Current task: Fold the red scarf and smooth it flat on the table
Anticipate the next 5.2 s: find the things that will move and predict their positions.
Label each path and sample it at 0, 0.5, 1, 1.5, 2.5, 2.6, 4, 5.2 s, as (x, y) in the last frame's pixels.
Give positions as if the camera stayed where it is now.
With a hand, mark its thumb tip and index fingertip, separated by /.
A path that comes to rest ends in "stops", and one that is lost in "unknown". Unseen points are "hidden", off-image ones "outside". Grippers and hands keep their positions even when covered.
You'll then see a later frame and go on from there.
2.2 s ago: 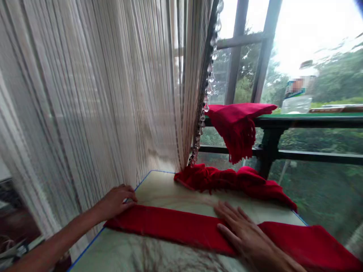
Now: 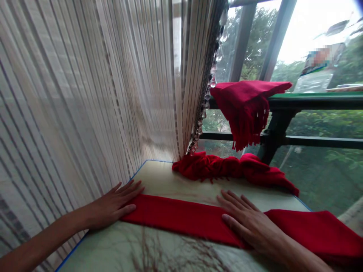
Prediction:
left hand: (136, 206)/(144, 189) (163, 220)/(171, 196) (180, 205)/(187, 188) (171, 225)/(179, 196) (159, 209)/(161, 208) (162, 202)/(167, 193) (197, 219)/(202, 196) (204, 232)/(204, 199)

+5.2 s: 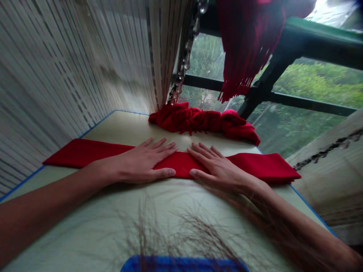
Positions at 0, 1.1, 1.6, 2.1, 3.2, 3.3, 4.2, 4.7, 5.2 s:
left hand: (176, 174)/(178, 149) (180, 177)/(181, 151) (182, 175)/(182, 151) stops

